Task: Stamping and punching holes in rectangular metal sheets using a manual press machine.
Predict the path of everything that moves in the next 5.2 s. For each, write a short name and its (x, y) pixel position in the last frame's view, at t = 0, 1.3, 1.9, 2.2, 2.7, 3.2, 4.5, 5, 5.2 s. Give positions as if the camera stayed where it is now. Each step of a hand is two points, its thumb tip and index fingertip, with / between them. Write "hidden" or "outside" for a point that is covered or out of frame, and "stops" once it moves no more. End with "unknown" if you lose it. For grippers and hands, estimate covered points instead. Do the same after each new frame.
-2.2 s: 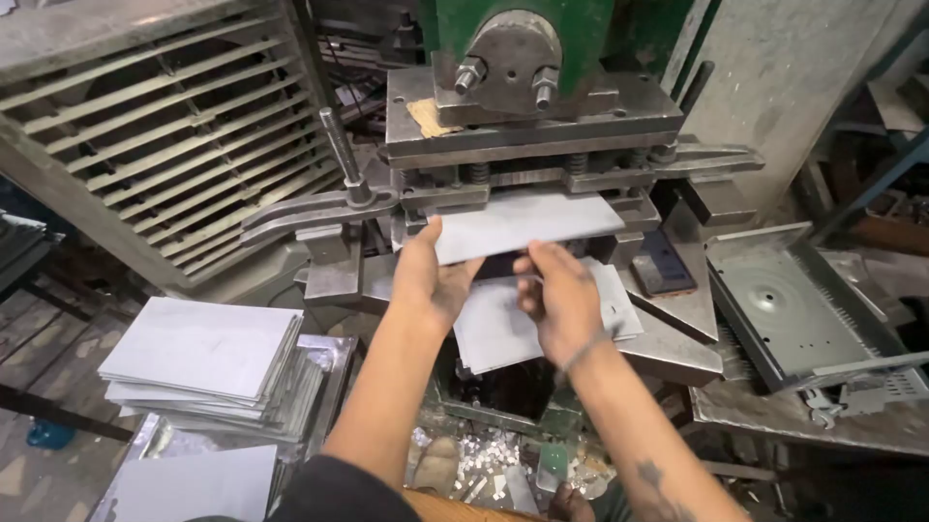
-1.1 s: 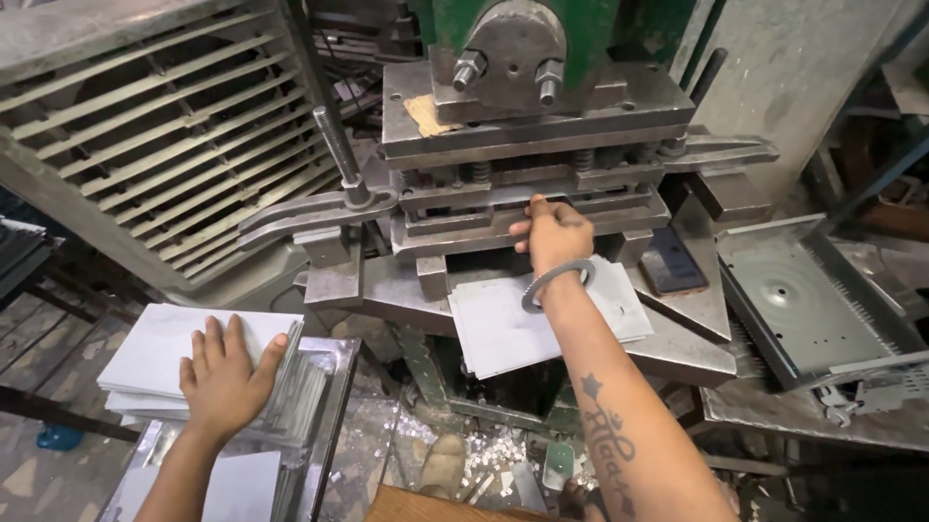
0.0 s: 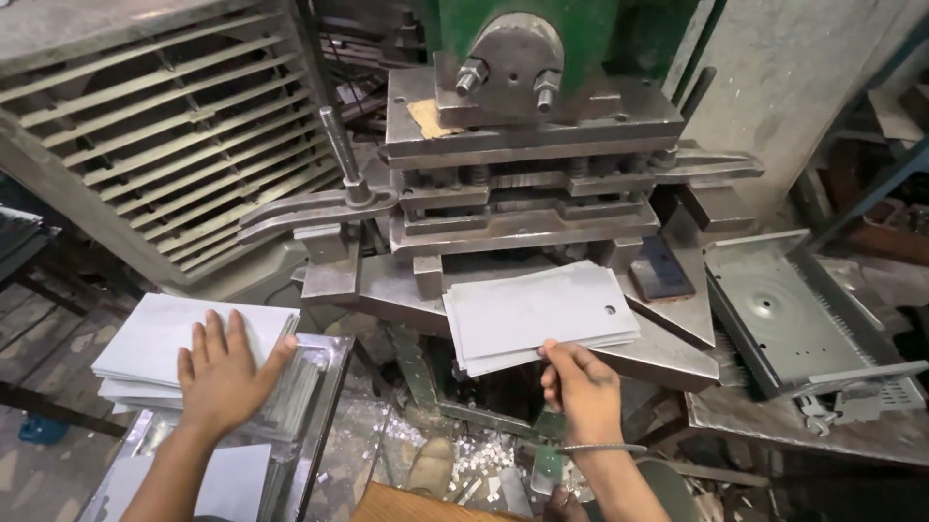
rectangular metal sheet: (195, 341) (529, 218) (512, 196) (533, 190) (537, 192) (533, 184) (545, 308) stops
rectangular metal sheet: hidden (200, 335) (200, 335) (200, 335) (200, 335) (201, 339) (526, 198) (523, 189) (529, 187)
left hand: (288, 340)/(230, 310) (447, 215)/(449, 225) (444, 243)/(459, 241) (405, 296)/(427, 294) (253, 305)/(233, 306) (265, 387)/(244, 338) (413, 253)/(432, 259) (254, 317)/(257, 308) (269, 329)/(220, 312)
right hand: (552, 346)/(540, 353) (521, 240)/(517, 248) (516, 203)/(513, 204) (539, 198)/(529, 199) (548, 197)/(530, 208) (543, 194)/(532, 192) (511, 207)/(506, 210) (529, 198)/(517, 203) (537, 196)/(520, 205)

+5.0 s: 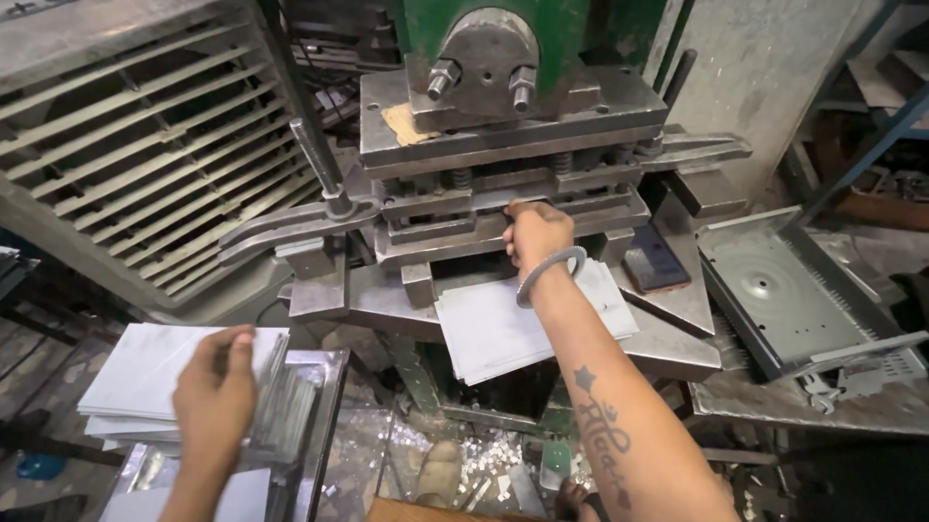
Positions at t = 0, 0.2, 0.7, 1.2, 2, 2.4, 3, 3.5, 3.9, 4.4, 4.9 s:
rectangular metal sheet: (511, 196) (517, 193) (518, 199) (532, 280) (539, 316) stops
rectangular metal sheet: (180, 371) (180, 371) (192, 370) (187, 379) (148, 349) (158, 390) (365, 301) (509, 214) (510, 197) (522, 195) (523, 197)
left hand: (246, 346)/(250, 336) (265, 356)/(214, 341) (286, 400)/(238, 362) (264, 424)/(242, 392) (71, 389)/(9, 411) (277, 392)/(223, 368) (234, 328)/(266, 326) (409, 244)/(427, 261) (302, 330)/(310, 320) (288, 393)/(234, 361) (289, 398)/(233, 362)
right hand: (518, 204)/(506, 210) (525, 202)/(509, 212) (526, 206)/(510, 212) (543, 325)/(538, 333) (573, 390)/(559, 403) (557, 421)/(543, 436) (533, 403)/(516, 404) (509, 220)/(502, 230) (508, 207)/(500, 211) (532, 201)/(516, 213) (532, 206)/(519, 211)

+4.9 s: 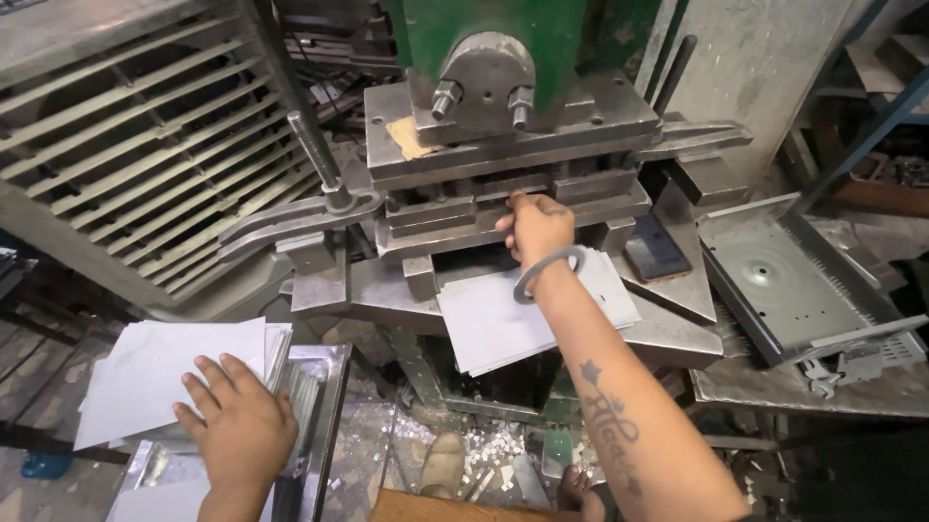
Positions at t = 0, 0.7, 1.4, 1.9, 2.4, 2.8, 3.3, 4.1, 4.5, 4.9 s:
rectangular metal sheet: (511, 187) (536, 303) (531, 310) (531, 310) (531, 310) (531, 310) (531, 310) hidden hidden hidden
rectangular metal sheet: (174, 380) (178, 380) (442, 260) (504, 193) (510, 191) (511, 191) (511, 191) (547, 318) (515, 326) (515, 326)
rectangular metal sheet: hidden hidden (176, 373) (176, 373) (176, 373) (176, 373) (186, 377) (411, 287) (501, 210) (503, 189)
left hand: (282, 395)/(224, 361) (274, 389)/(232, 367) (314, 298)/(340, 292) (390, 245)/(408, 246) (237, 326)/(243, 312) (273, 409)/(232, 374) (273, 412)/(240, 386) (294, 334)/(305, 327) (408, 236)/(422, 242) (313, 330)/(326, 315)
right hand: (521, 196)/(508, 201) (548, 341)/(540, 359) (491, 354)/(478, 323) (493, 200)/(485, 204) (515, 196)/(504, 202) (515, 199)/(503, 197) (517, 196)/(510, 197) (540, 343)/(518, 360) (510, 226)/(501, 229) (489, 204)/(489, 206)

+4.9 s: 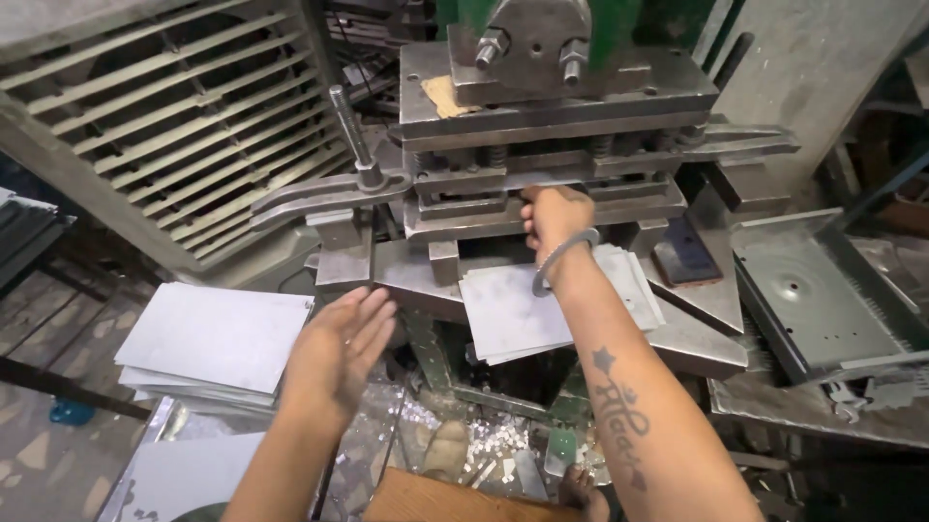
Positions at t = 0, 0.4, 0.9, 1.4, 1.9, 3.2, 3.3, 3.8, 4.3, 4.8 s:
rectangular metal sheet: (546, 178) (553, 181) (559, 186) (571, 279) (572, 304) (572, 304) (572, 304) (572, 304) hidden hidden
rectangular metal sheet: (215, 335) (215, 335) (225, 332) (169, 292) (544, 232) (563, 176) (566, 175) (551, 188) (570, 300) (572, 306)
rectangular metal sheet: hidden hidden hidden (229, 331) (229, 331) (229, 331) (229, 331) (228, 336) (335, 280) (547, 209)
left hand: (347, 304)/(359, 290) (270, 313)/(244, 306) (296, 374)/(267, 343) (96, 323)/(107, 346) (432, 243)/(441, 244) (267, 326)/(280, 319) (273, 336)/(256, 322) (302, 383)/(274, 352) (205, 303)/(231, 299) (434, 236)/(471, 246)
right hand: (528, 193)/(528, 195) (561, 188)/(544, 198) (562, 193)/(550, 194) (581, 320)/(570, 321) (553, 288)/(541, 277) (564, 190)/(551, 190) (565, 189)/(552, 191) (563, 193)/(557, 192) (568, 337)/(559, 362) (548, 229)/(541, 231)

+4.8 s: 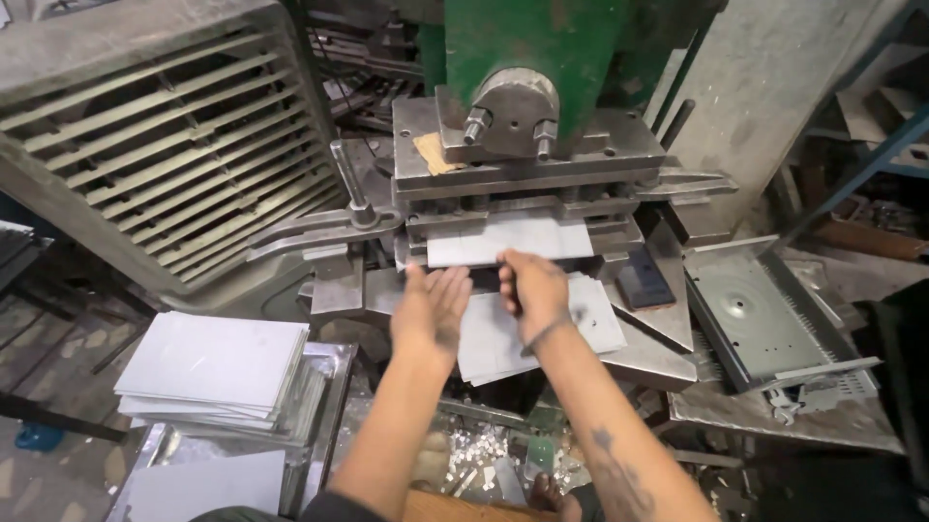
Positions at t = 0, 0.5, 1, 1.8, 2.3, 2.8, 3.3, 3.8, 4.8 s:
rectangular metal sheet: (508, 238) (522, 229) (512, 230) (509, 232) (510, 273) (530, 339) (523, 334) stops
rectangular metal sheet: (212, 360) (212, 360) (212, 360) (212, 360) (206, 380) (371, 318) (496, 242) (506, 234) (498, 235)
left hand: (402, 265)/(437, 273) (289, 409)/(305, 397) (254, 384)/(229, 371) (280, 414)/(248, 385) (279, 419)/(247, 389) (256, 327)/(265, 327) (420, 259)/(433, 266) (277, 340)/(291, 329) (278, 422)/(253, 388)
right hand: (510, 254)/(504, 255) (501, 241)/(492, 238) (521, 239)/(505, 245) (521, 240)/(505, 242) (516, 304)/(515, 312) (518, 362)/(513, 380) (504, 244)/(500, 247) (508, 238)/(505, 239) (509, 235)/(502, 236)

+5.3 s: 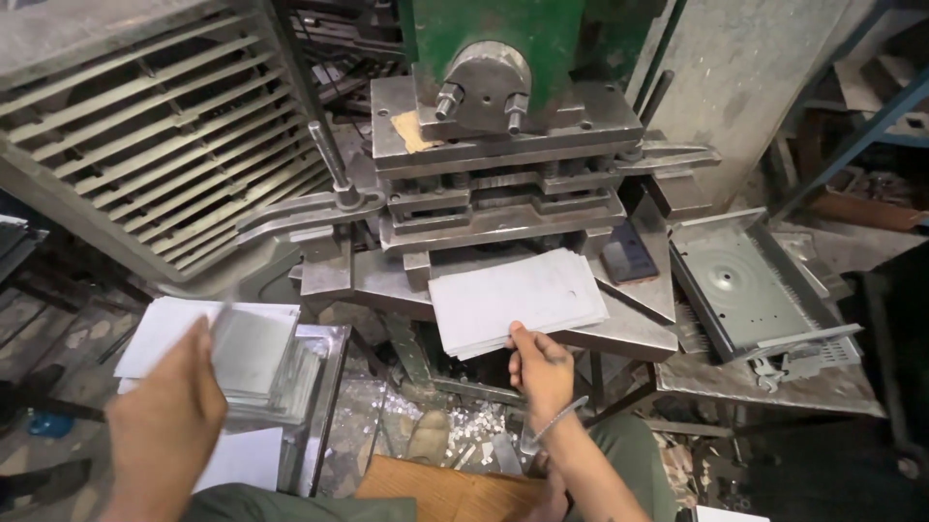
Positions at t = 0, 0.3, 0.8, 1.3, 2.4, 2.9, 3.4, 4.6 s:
rectangular metal sheet: (239, 345) (419, 251) (494, 207) (506, 191) (510, 195) (511, 223) (521, 297) (524, 295)
rectangular metal sheet: hidden (208, 338) (208, 338) (208, 338) (208, 338) (206, 340) (302, 279) (477, 199)
left hand: (200, 349)/(192, 321) (300, 266)/(318, 262) (406, 232)/(432, 241) (276, 318)/(293, 312) (290, 377)/(260, 338) (291, 373)/(264, 340) (193, 308)/(220, 311) (279, 357)/(292, 340)
right hand: (519, 327)/(507, 346) (470, 335)/(462, 314) (497, 221)/(491, 220) (505, 206)/(504, 205) (513, 199)/(502, 210) (519, 257)/(512, 252) (513, 329)/(497, 338) (494, 206)/(482, 207)

